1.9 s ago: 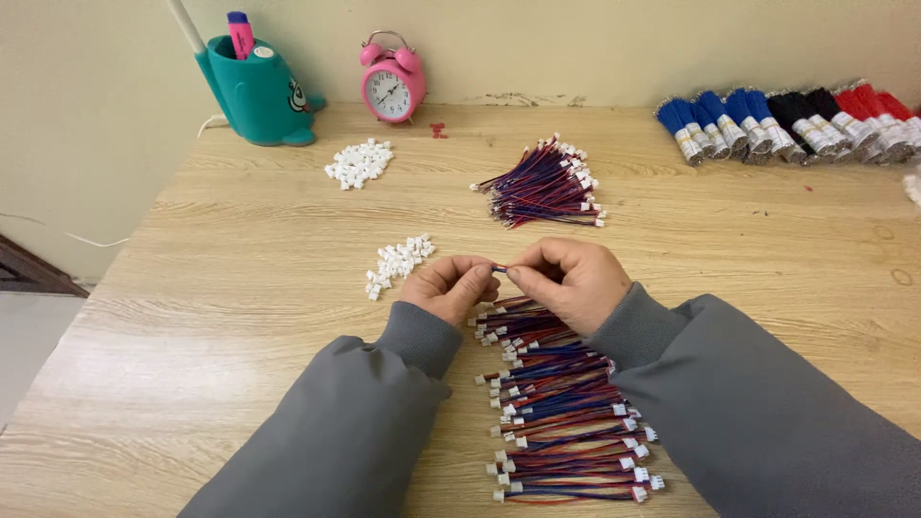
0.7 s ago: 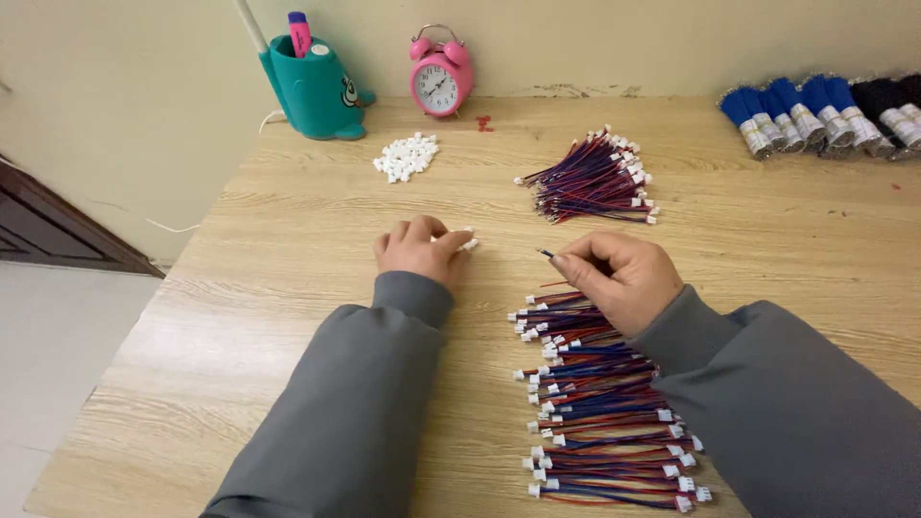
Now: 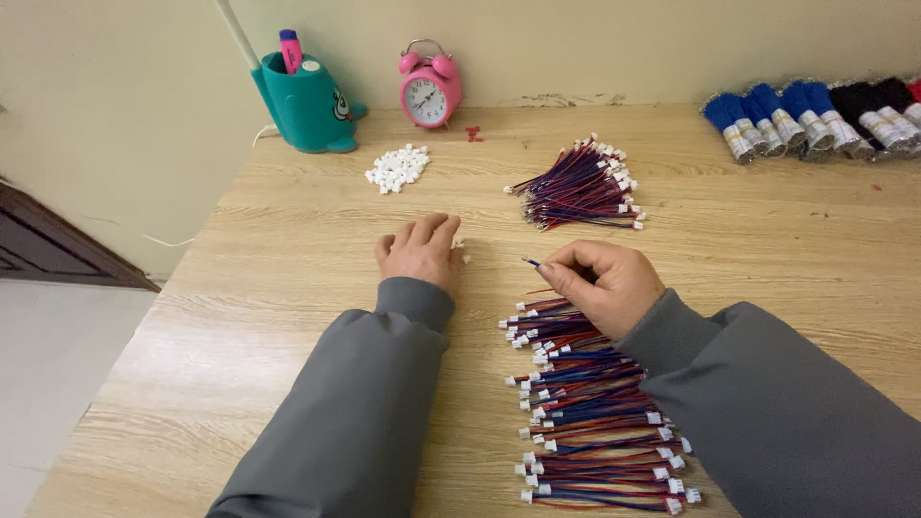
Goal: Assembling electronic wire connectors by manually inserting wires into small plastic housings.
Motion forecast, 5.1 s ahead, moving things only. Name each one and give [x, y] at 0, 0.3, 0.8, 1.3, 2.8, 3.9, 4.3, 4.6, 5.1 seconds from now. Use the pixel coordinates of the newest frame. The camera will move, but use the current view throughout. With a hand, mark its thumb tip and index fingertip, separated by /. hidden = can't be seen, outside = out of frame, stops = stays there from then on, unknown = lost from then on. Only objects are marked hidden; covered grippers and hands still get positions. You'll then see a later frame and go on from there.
small white connector housing: hidden hidden [470, 248] [494, 254] [519, 271] [521, 273] stops
left hand: [456, 252]/[456, 222] [467, 258]/[473, 246] [473, 264]/[467, 261] [493, 257]/[488, 254] [512, 263]/[519, 259] [515, 267]/[523, 265] stops

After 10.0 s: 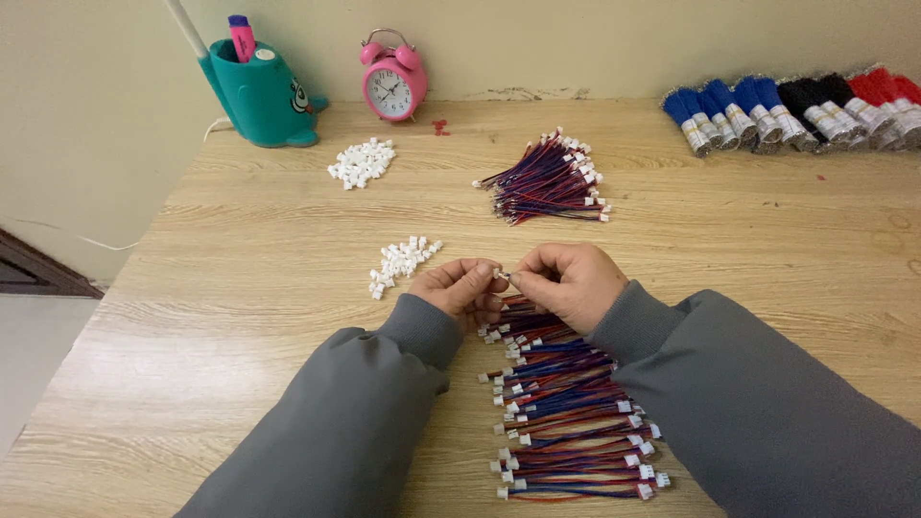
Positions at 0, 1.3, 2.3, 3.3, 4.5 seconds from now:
right hand: [514, 279]/[517, 283] [516, 276]/[520, 279] [515, 279]/[520, 283] [518, 279]/[516, 286] [509, 268]/[502, 260]

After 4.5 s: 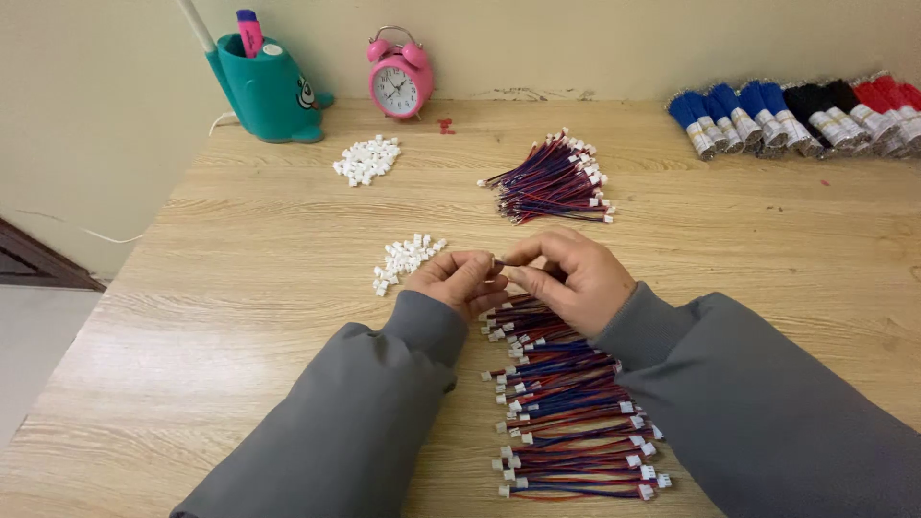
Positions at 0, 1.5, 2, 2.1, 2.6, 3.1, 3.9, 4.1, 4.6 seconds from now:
red and blue wire cable: [507, 265] [514, 273] [538, 274] [545, 281] [564, 290] [564, 290] hidden hidden hidden
red and blue wire cable: hidden hidden hidden hidden [565, 216] [572, 237] [540, 258] [533, 244] [516, 237]
left hand: [486, 254]/[489, 261] [492, 264]/[489, 251] [491, 267]/[492, 256] [492, 275]/[500, 268] [538, 332]/[540, 301] [524, 314]/[524, 281] [540, 272]/[534, 229] [520, 263]/[520, 253] [502, 257]/[502, 250]
right hand: [514, 267]/[507, 259] [516, 268]/[521, 272] [551, 225]/[552, 220] [593, 207]/[593, 198] [597, 230]/[601, 213] [597, 246]/[602, 240] [568, 256]/[565, 227] [556, 286]/[556, 218] [554, 349]/[546, 300]

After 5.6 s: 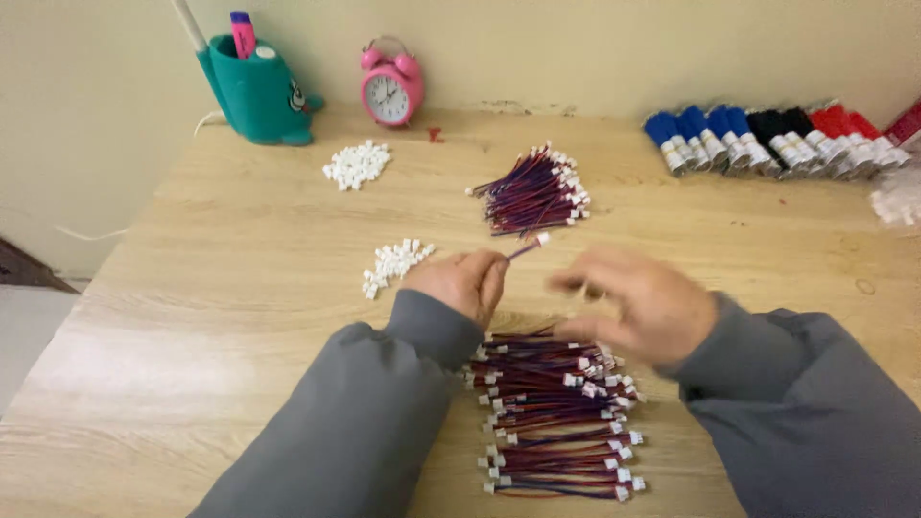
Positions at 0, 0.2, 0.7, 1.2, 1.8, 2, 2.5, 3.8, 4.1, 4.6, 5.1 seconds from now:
red and blue wire cable: [520, 252] [538, 261] [528, 264] [528, 271] [526, 254] [514, 266] stops
left hand: [504, 269]/[501, 262] [516, 274]/[522, 267] [515, 277]/[513, 269] [515, 271]/[518, 276] [476, 259]/[480, 268] [489, 267]/[492, 272] [492, 267]/[494, 272] [493, 262]/[497, 266] [394, 237]/[396, 225] [436, 254]/[430, 252] [475, 258]/[471, 255]
right hand: [554, 333]/[550, 287] [549, 263]/[543, 219] [550, 258]/[536, 242] [540, 271]/[531, 259] [577, 237]/[573, 232] [534, 261]/[526, 236] [509, 270]/[508, 269] [514, 262]/[513, 267] [522, 268]/[520, 267] stops

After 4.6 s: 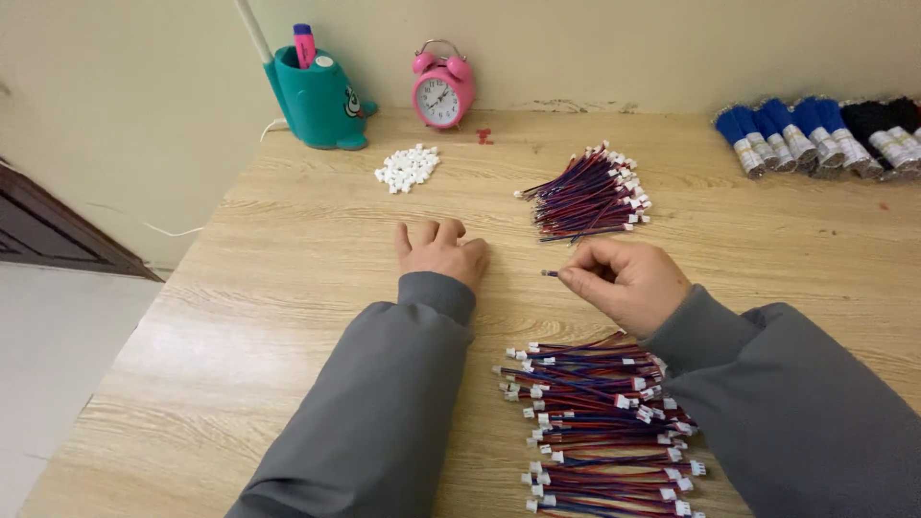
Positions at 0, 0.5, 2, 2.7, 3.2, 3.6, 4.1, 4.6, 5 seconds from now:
small white connector housing: hidden [527, 263] [540, 278] [540, 276] [540, 278] [542, 280] [542, 279] [546, 279] [525, 266]
left hand: [483, 257]/[478, 255] [524, 264]/[519, 260] [534, 280]/[538, 268] [532, 279]/[536, 265] [531, 279]/[537, 269] [536, 281]/[541, 269] [539, 281]/[542, 266] [540, 279]/[546, 267] [522, 267]/[525, 257]

